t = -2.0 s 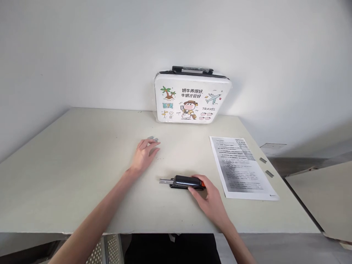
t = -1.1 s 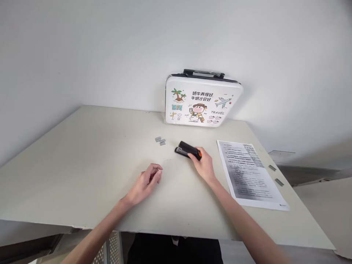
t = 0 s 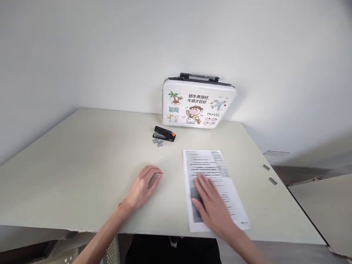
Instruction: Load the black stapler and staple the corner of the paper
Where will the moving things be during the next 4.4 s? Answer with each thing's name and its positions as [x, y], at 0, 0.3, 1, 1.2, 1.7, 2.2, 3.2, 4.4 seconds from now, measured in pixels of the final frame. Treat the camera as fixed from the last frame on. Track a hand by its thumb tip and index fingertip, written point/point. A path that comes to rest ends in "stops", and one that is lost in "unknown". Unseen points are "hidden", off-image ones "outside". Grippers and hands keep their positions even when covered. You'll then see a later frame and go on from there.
printed white paper: [212, 187] [159, 193] [144, 185] stops
left hand: [160, 175]/[163, 175] [148, 181]/[150, 167] [129, 168]/[125, 157] [129, 168]/[126, 159] [127, 168]/[127, 161] [124, 168]/[125, 163] [120, 166]/[123, 165] [118, 168]/[122, 166]
right hand: [193, 200]/[194, 178] [150, 209]/[150, 183] [200, 170]/[197, 174] [196, 158]/[193, 160] [196, 159]/[193, 161] [195, 161]/[193, 162] [195, 161]/[192, 162] [170, 141]/[172, 137]

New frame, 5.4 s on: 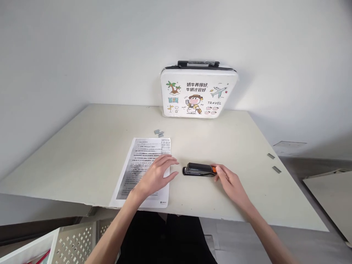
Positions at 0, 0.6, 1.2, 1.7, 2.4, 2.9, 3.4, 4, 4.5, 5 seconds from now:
black stapler with orange button: [200, 169] [201, 169] [199, 169] [198, 169] [199, 169] [199, 169] [200, 168] [200, 169] [198, 177] [198, 176]
strip of silver staples: [161, 136] [161, 136] [161, 136] [164, 138] [170, 144] [178, 169] [177, 168] [177, 169] hidden hidden
left hand: [178, 173]/[183, 165] [187, 172]/[186, 169] [158, 137]/[159, 136] [159, 135]/[161, 136] [169, 144]/[169, 147] [173, 163]/[175, 162] [179, 169]/[180, 168] [177, 171]/[179, 167] [187, 188]/[184, 182] [183, 182]/[182, 170]
right hand: [218, 169]/[210, 168] [214, 169]/[209, 167] [213, 168]/[207, 166] [213, 168]/[207, 166] [214, 168]/[208, 167] [214, 168]/[208, 167] [214, 168]/[208, 167] [212, 170]/[208, 167] [206, 179]/[204, 174] [205, 179]/[204, 174]

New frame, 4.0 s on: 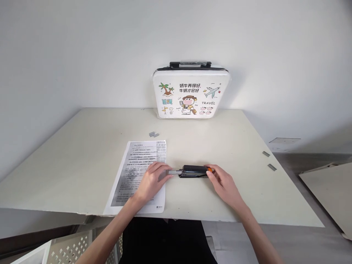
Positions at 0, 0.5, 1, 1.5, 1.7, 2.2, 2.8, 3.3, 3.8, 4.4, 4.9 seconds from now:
black stapler with orange button: [195, 172] [194, 180] [193, 179] [193, 180] [195, 180] [192, 182] [185, 186] stops
printed white paper: [140, 175] [140, 175] [140, 175] [142, 184] [147, 189] [144, 203] [150, 199] [148, 199] [149, 197] stops
left hand: [172, 174]/[174, 170] [183, 192]/[180, 186] [179, 186]/[178, 174] [148, 217]/[164, 202] [153, 223]/[171, 207] [172, 216]/[172, 185] [181, 191]/[172, 164] [180, 190]/[172, 165] [179, 185]/[173, 164] [177, 184]/[173, 165] [177, 183]/[173, 165]
right hand: [208, 172]/[204, 168] [202, 181]/[200, 176] [201, 181]/[200, 176] [201, 183]/[202, 177] [201, 184]/[202, 178] [198, 174]/[194, 171] [179, 165]/[176, 163] stops

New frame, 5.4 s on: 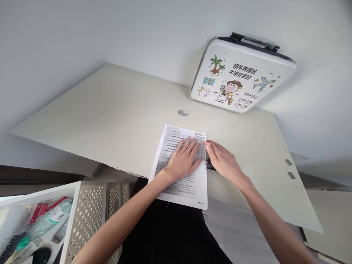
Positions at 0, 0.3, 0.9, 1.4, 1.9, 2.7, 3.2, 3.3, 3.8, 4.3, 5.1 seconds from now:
black stapler with orange button: [210, 164] [211, 164] [210, 164] [233, 165] [235, 168] [241, 173] [269, 177] [277, 181] [289, 188] [225, 160] [213, 156]
printed white paper: [180, 164] [180, 164] [181, 164] [180, 165] [180, 164] [176, 167] [219, 159] [234, 155] [265, 151] [261, 153] [261, 153]
right hand: [209, 146]/[203, 144] [209, 146]/[202, 144] [208, 146]/[202, 145] [205, 149]/[200, 141] [204, 147]/[200, 140] [239, 176]/[241, 172] [261, 180]/[262, 178] [269, 185]/[271, 182] [280, 191]/[283, 190] [219, 164]/[219, 161] [227, 160]/[218, 155]

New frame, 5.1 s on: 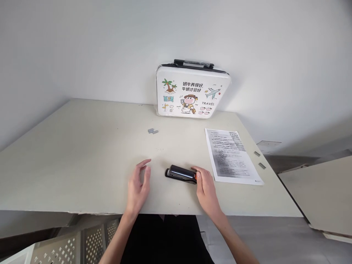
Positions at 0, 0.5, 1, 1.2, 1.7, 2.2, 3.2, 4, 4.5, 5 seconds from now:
black stapler with orange button: [181, 175] [183, 177] [177, 193] [180, 190] [172, 171] [144, 142] [146, 133] stops
strip of silver staples: hidden hidden [152, 185] [148, 186] hidden hidden hidden [258, 156] stops
left hand: [151, 167]/[152, 161] [148, 168]/[150, 163] [151, 169]/[162, 172] [148, 172]/[157, 172] [150, 173]/[162, 177] [129, 172]/[137, 174] [190, 168]/[198, 172] [165, 164]/[166, 169] [168, 167]/[168, 169] [168, 169]/[168, 169]
right hand: [198, 174]/[191, 169] [189, 183]/[188, 177] [191, 198]/[180, 203] [201, 195]/[189, 195] [179, 175]/[179, 169] [145, 144]/[149, 140] [222, 176]/[221, 169] [263, 156]/[263, 152] [211, 185]/[214, 196] [210, 184]/[215, 197]

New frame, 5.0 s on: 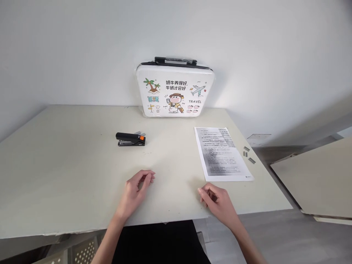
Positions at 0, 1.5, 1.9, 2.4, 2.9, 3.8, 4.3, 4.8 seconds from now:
printed white paper: [221, 153] [221, 153] [221, 153] [220, 154] [212, 158] [135, 198] [114, 194] [114, 195]
left hand: [153, 177]/[155, 177] [151, 177]/[154, 178] [152, 176]/[154, 178] [152, 176]/[154, 178] [152, 176]/[154, 177] [136, 191]/[136, 173] [100, 178]/[104, 165] [95, 165]/[93, 156]
right hand: [199, 189]/[205, 202] [205, 190]/[208, 203] [232, 180]/[232, 178] [228, 179]/[236, 166] [222, 184]/[223, 175] [169, 230]/[160, 219] [193, 187]/[187, 188] [191, 183]/[187, 185]

